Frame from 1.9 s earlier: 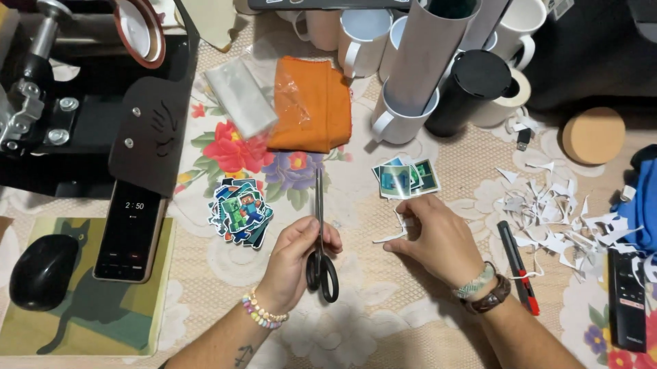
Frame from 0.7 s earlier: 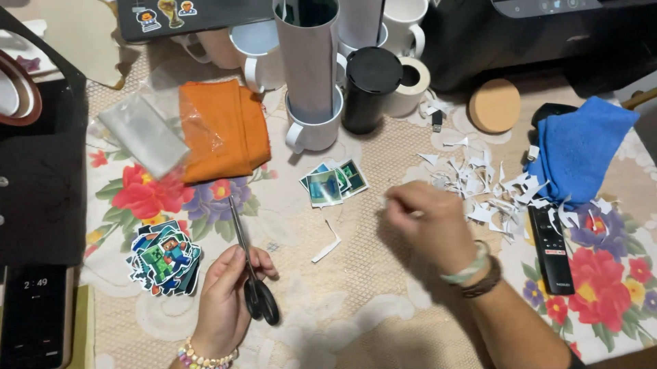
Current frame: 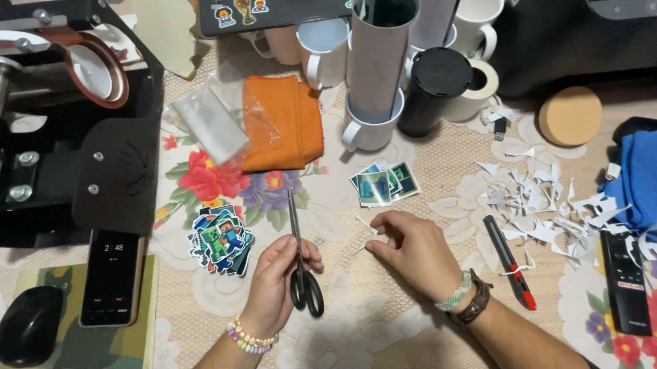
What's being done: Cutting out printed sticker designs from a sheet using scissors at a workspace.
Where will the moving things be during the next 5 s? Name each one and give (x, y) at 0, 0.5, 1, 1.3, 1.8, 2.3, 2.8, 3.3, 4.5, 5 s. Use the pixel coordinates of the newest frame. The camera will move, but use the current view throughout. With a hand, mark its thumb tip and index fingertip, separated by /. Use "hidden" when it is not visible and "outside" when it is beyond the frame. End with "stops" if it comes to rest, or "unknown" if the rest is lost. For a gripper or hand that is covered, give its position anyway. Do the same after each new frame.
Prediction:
black-handled scissors: (300, 260) (298, 257) (299, 259) (301, 259) (302, 259) (314, 267) (393, 268) (406, 254) (412, 262) (422, 259)
thin white paper strip: (371, 236) (442, 215) hidden hidden hidden hidden hidden hidden hidden hidden
square blue-green sticker: (374, 189) (374, 189) (374, 189) (374, 189) (374, 189) (374, 189) (374, 189) (374, 188) (372, 274) (370, 263)
left hand: (295, 240)/(306, 257) (293, 238)/(305, 256) (295, 239)/(305, 256) (297, 239)/(307, 257) (298, 238)/(308, 257) (312, 245)/(318, 264) (373, 211)/(383, 201) (376, 205)/(367, 176) (325, 211)/(353, 224) (376, 256)/(378, 271)
right hand: (368, 247)/(372, 227) (453, 212)/(449, 202) (438, 203)/(446, 200) (374, 212)/(379, 197) (380, 213)/(391, 216) (492, 226)/(499, 207) (375, 301)/(381, 263) (388, 280)/(396, 252) (387, 276)/(401, 267) (394, 274)/(406, 263)

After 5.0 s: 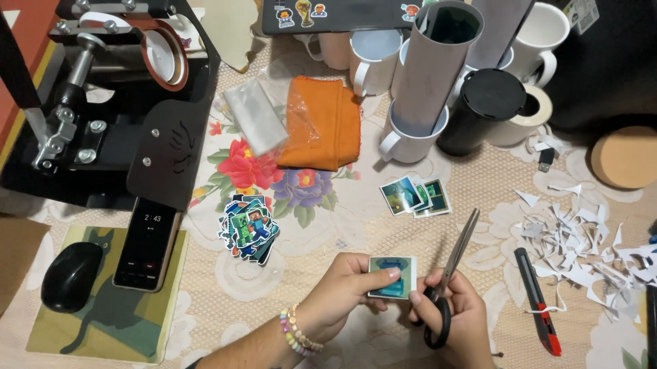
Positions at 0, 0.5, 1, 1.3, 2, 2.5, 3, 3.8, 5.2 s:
black-handled scissors: (445, 284) (462, 286) (442, 288) (448, 281) (446, 276) stops
square blue-green sticker: (391, 278) (421, 226) (420, 221) (425, 227) (425, 228) (424, 228) (424, 226) (423, 227) (415, 226)
left hand: (399, 272)/(399, 287) (431, 225)/(428, 219) (428, 217)/(426, 209) (431, 225)/(433, 212) (431, 225)/(435, 211) (432, 224)/(434, 210) (431, 223)/(432, 211) (432, 225)/(433, 208) (429, 223)/(431, 216)
right hand: (413, 294)/(427, 285) (410, 322)/(442, 309) (401, 300)/(428, 305) (404, 299)/(430, 303) (403, 295)/(431, 304) (405, 294)/(431, 303) (405, 293)/(430, 301) (406, 291)/(432, 304) (409, 287)/(430, 304)

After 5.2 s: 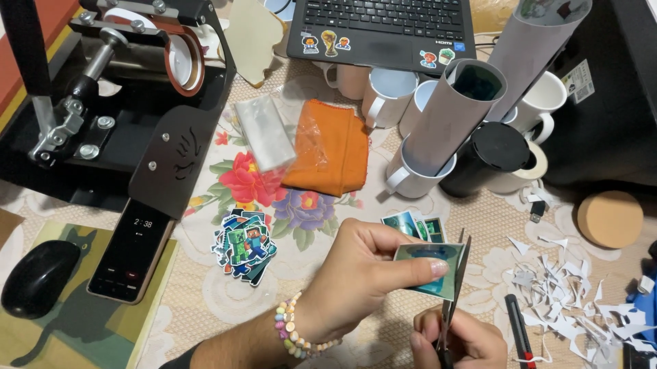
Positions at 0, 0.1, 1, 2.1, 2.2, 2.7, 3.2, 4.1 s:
black-handled scissors: (448, 316) (448, 316) (450, 320) (462, 312) (462, 312) (465, 312) (468, 312) (463, 315)
square blue-green sticker: (428, 271) (428, 271) (429, 280) (437, 294) (437, 294) (440, 301) (442, 304) (430, 300)
left hand: (444, 269)/(444, 261) (443, 269)/(443, 262) (445, 255)/(441, 257) (455, 272)/(446, 278) (455, 273)/(446, 277) (458, 279)/(459, 275) (460, 283)/(454, 285) (454, 286)/(457, 276)
right hand: (408, 328)/(429, 348) (409, 328)/(429, 348) (414, 328)/(431, 347) (425, 325)/(429, 295) (424, 324)/(427, 296) (425, 316)/(426, 293) (425, 313)/(428, 276) (428, 318)/(424, 277)

